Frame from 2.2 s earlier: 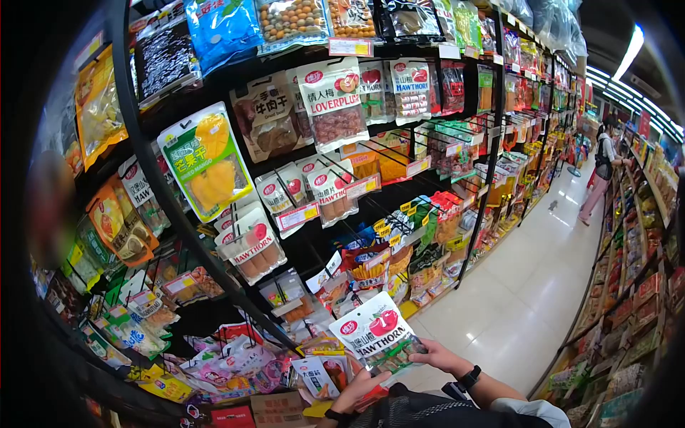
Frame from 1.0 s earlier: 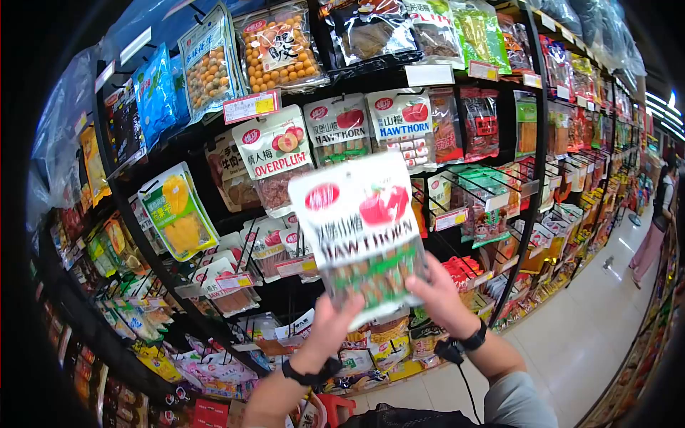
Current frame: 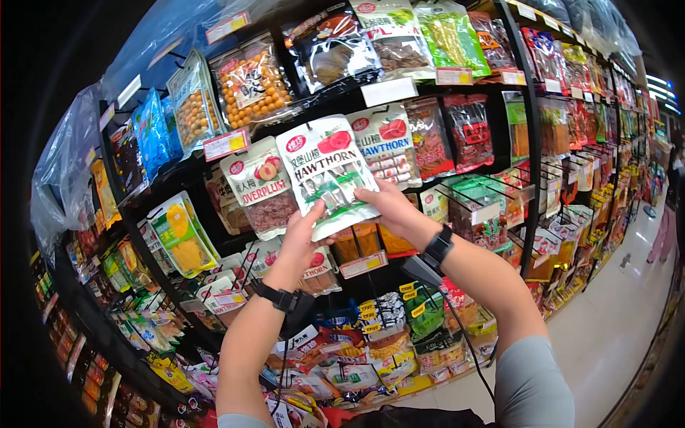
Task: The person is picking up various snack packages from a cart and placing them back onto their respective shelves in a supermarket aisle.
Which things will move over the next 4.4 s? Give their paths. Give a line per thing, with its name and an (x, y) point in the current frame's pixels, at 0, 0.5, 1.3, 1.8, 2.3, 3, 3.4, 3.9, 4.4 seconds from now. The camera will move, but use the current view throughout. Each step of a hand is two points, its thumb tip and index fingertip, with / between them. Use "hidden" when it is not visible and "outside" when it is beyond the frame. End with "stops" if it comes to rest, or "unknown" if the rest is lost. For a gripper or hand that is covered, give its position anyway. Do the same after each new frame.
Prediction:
white and green hawthorn snack pouch: (329, 174) (327, 169) (336, 161) stops
white braised meat pouch with black calligraphy: hidden hidden hidden hidden hidden (255, 417) (255, 413) (277, 412) (285, 416)
left hand: (320, 201)/(328, 205) (316, 208)/(316, 215) (312, 331)/(315, 327) outside outside (247, 423)/(252, 421) (230, 395)/(236, 392) outside/(276, 425) outside
right hand: (357, 191)/(351, 187) (352, 190)/(349, 190) (390, 258)/(386, 247) (381, 392)/(380, 392) (310, 422)/(306, 413) (290, 424)/(295, 408) (279, 424)/(278, 420) (295, 419)/(293, 415) outside

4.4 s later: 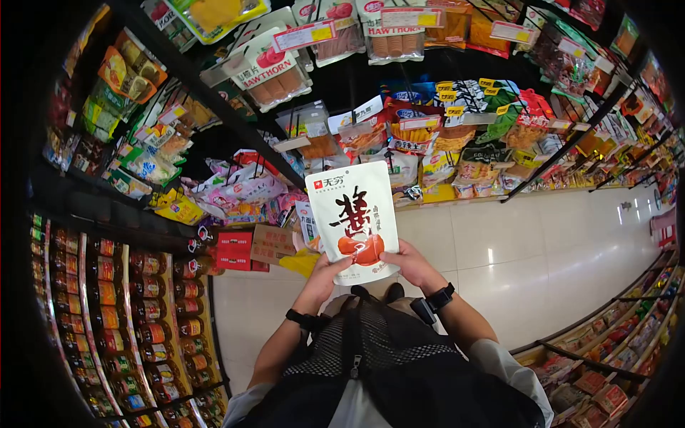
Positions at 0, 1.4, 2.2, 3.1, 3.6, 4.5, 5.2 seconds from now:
white braised meat pouch with black calligraphy: (354, 223) (475, 263) (594, 255) (640, 220) (660, 214) (670, 198) (678, 188)
left hand: (350, 260)/(352, 246) (450, 287)/(459, 277) (586, 266)/(582, 265) (641, 212)/(639, 216) (658, 210)/(655, 213) (669, 194)/(667, 198) (678, 189)/(676, 190)
right hand: (382, 254)/(374, 242) (476, 303)/(475, 294) (587, 281)/(584, 277) (636, 232)/(633, 230) (660, 224)/(657, 223) (671, 205)/(669, 205) (680, 195)/(678, 194)

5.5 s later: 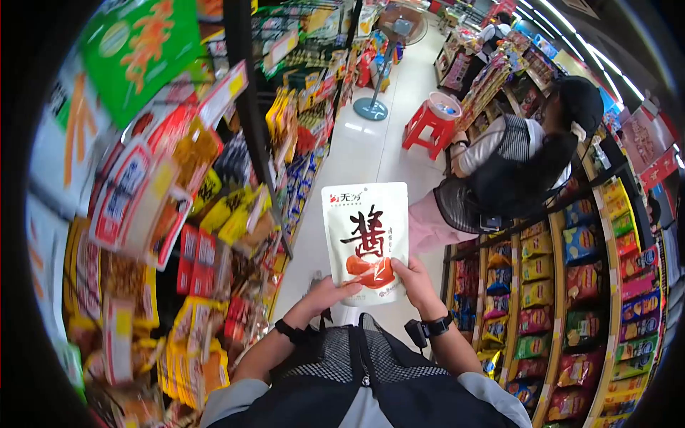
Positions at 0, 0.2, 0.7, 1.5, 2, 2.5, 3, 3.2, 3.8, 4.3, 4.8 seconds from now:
white braised meat pouch with black calligraphy: (366, 242) (367, 210) (347, 131) (366, 55) (366, 50) (364, 45) (364, 41) (362, 38) (352, 38) (350, 44) (381, 37)
left hand: (359, 286)/(362, 274) (359, 237)/(364, 229) (343, 138)/(343, 133) (359, 55)/(354, 52) (351, 51)/(349, 50) (352, 42)/(349, 42) (351, 37)/(351, 37) (351, 35)/(350, 36) (348, 38)/(346, 36) (351, 34)/(349, 33) (360, 30)/(357, 30)
right hand: (393, 260)/(385, 256) (394, 229)/(386, 225) (383, 155)/(373, 155) (387, 71)/(378, 69) (386, 58)/(377, 59) (381, 52)/(370, 53) (380, 49)/(373, 51) (378, 46)/(371, 48) (367, 45)/(359, 46) (368, 39)/(360, 40) (390, 44)/(383, 43)

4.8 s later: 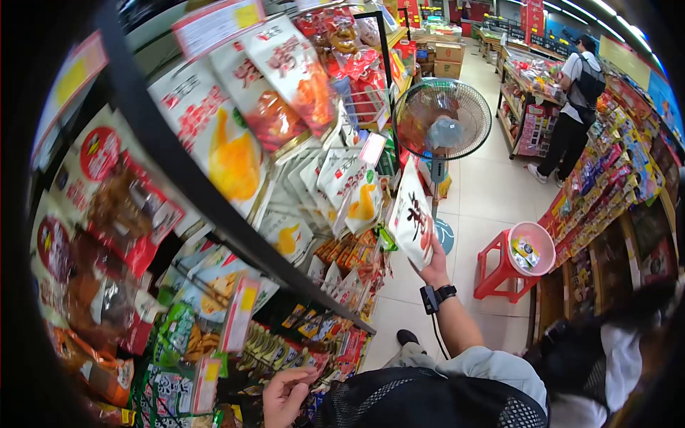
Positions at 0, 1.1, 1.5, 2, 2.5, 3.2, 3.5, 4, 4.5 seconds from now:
white braised meat pouch with black calligraphy: (412, 214) (404, 135) (405, 128) (405, 131) (406, 130) (363, 131) hidden hidden hidden
left hand: (305, 384)/(304, 375) (359, 289)/(359, 282) (356, 290)/(355, 283) (352, 294)/(352, 287) (356, 293)/(356, 286) (352, 309)/(352, 302) (345, 319)/(346, 312) (305, 397)/(308, 394) outside
right hand: (433, 235)/(419, 227) (425, 149)/(416, 145) (423, 141)/(414, 139) (422, 142)/(414, 140) (426, 139)/(418, 138) (379, 151)/(371, 154) (394, 156)/(387, 157) (348, 267)/(347, 267) outside

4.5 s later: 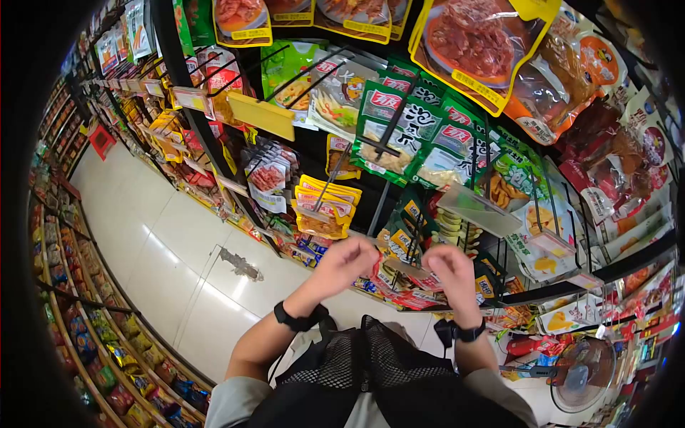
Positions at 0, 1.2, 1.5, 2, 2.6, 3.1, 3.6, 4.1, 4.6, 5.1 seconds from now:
green pickled chicken feet pouch: (394, 133) (379, 140) (364, 153) (319, 179) (258, 224) (154, 216) (111, 211) (87, 190) (78, 169) (79, 153)
left hand: (373, 256)/(373, 260) (355, 145)/(364, 140) (340, 157)/(353, 153) (299, 174)/(321, 172) (240, 223)/(264, 217) (148, 233)/(158, 228) (116, 231)/(121, 229) (90, 205)/(93, 204) (80, 180)/(83, 178) (79, 162)/(81, 162)
right hand: (431, 260)/(428, 255) (387, 180)/(386, 172) (370, 199)/(372, 188) (335, 235)/(347, 217) (277, 279)/(292, 262) (174, 251)/(181, 233) (119, 214)/(121, 213) (94, 186)/(95, 189) (82, 165)/(83, 167) (84, 151)/(84, 153)

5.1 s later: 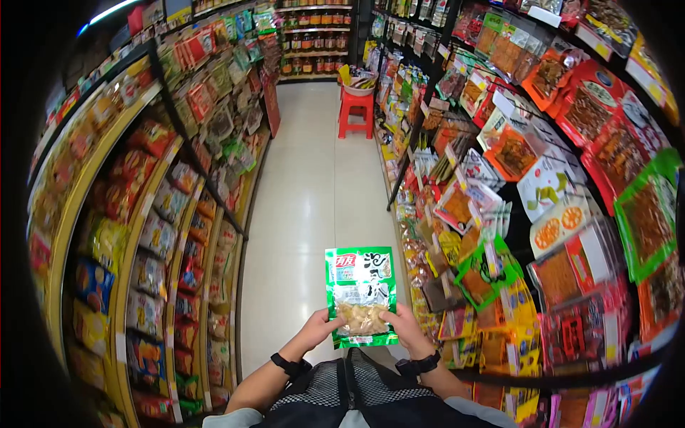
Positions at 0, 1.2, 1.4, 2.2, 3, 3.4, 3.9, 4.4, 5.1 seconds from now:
green pickled chicken feet pouch: (361, 296) (329, 72) (328, 66) (322, 48) (350, 52) (357, 64) (357, 63) (360, 59) (360, 59)
left hand: (344, 320)/(349, 313) (323, 98)/(326, 99) (321, 89)/(324, 90) (316, 63)/(317, 65) (344, 61)/(345, 62) (350, 70)/(350, 71) (351, 68)/(353, 69) (364, 68)/(365, 69) (361, 70)/(363, 72)
right hand: (381, 314)/(375, 305) (340, 91)/(338, 93) (336, 83)/(334, 85) (327, 61)/(327, 63) (353, 67)/(354, 67) (359, 79)/(360, 79) stops

